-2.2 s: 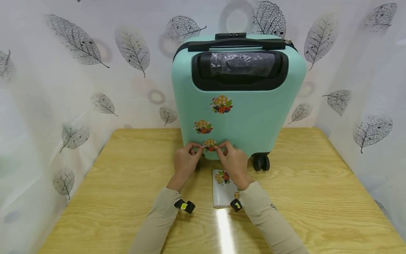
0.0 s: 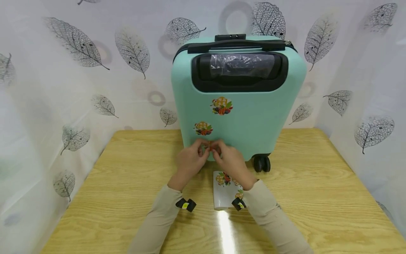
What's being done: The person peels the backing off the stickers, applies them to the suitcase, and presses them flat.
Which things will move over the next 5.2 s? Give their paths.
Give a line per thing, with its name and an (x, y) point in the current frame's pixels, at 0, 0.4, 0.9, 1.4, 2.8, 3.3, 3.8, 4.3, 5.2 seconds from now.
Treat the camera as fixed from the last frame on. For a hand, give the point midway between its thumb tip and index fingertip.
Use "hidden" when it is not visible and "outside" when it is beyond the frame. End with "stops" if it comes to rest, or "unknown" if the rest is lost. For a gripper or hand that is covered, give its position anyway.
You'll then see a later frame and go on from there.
left hand: (208, 147) (208, 147) (206, 152) (206, 156) (215, 180) (216, 181) (220, 183) stops
right hand: (212, 149) (211, 147) (214, 153) (215, 159) (224, 180) (225, 183) stops

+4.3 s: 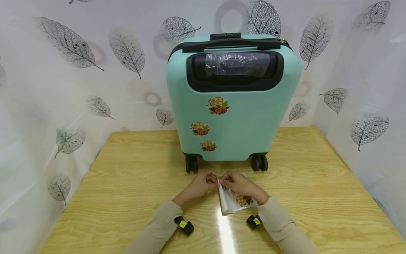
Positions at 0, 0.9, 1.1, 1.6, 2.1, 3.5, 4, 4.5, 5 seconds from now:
round fruit sticker: (224, 182) (224, 183) (224, 182) (229, 182) (232, 179) (240, 175) (243, 174) (248, 168) (247, 165)
left hand: (220, 182) (219, 183) (219, 183) (218, 183) (217, 183) (217, 185) (217, 183) (219, 178) (234, 176)
right hand: (220, 183) (222, 183) (222, 183) (227, 181) (233, 180) (248, 175) (252, 174) (257, 169) (256, 166)

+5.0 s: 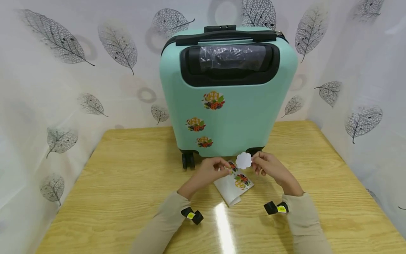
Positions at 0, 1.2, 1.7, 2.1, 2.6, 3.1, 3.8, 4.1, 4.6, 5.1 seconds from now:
round fruit sticker: (244, 161) (239, 161) (239, 162) (237, 161) (236, 162) (236, 162) (230, 157) (228, 155) (227, 151) (227, 148)
left hand: (231, 171) (236, 169) (231, 165) (228, 162) (229, 162) (228, 162) (224, 159) (222, 158) (220, 154) (220, 151)
right hand: (253, 161) (247, 163) (248, 162) (247, 162) (244, 164) (242, 164) (237, 158) (234, 155) (234, 151) (234, 149)

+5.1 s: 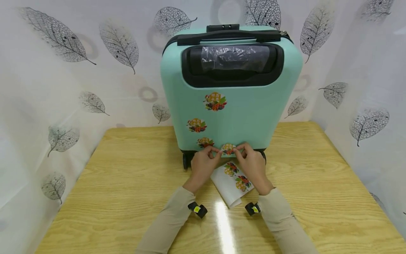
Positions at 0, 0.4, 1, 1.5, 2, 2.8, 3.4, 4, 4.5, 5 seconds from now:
left hand: (221, 152) (220, 152) (220, 151) (219, 150) (220, 153) (226, 150) (223, 150) (223, 156) (220, 162) (214, 167)
right hand: (235, 150) (235, 150) (234, 149) (234, 149) (235, 151) (228, 150) (229, 151) (230, 158) (232, 163) (237, 167)

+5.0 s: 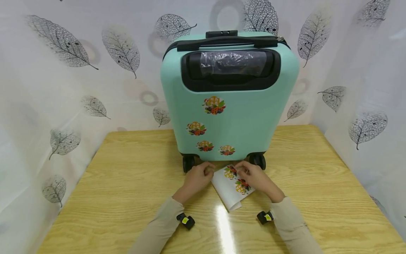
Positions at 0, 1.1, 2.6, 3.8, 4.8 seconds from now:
left hand: (214, 170) (225, 153) (219, 175) (222, 176) (222, 179)
right hand: (237, 170) (231, 154) (232, 177) (227, 181) (224, 182)

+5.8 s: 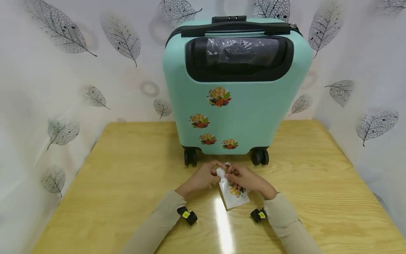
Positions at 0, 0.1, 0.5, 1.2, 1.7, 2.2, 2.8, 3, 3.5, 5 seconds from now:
right hand: (226, 177) (226, 177) (228, 177) (228, 178) (227, 178) (227, 178) (227, 179) (228, 178) (229, 177) (240, 172)

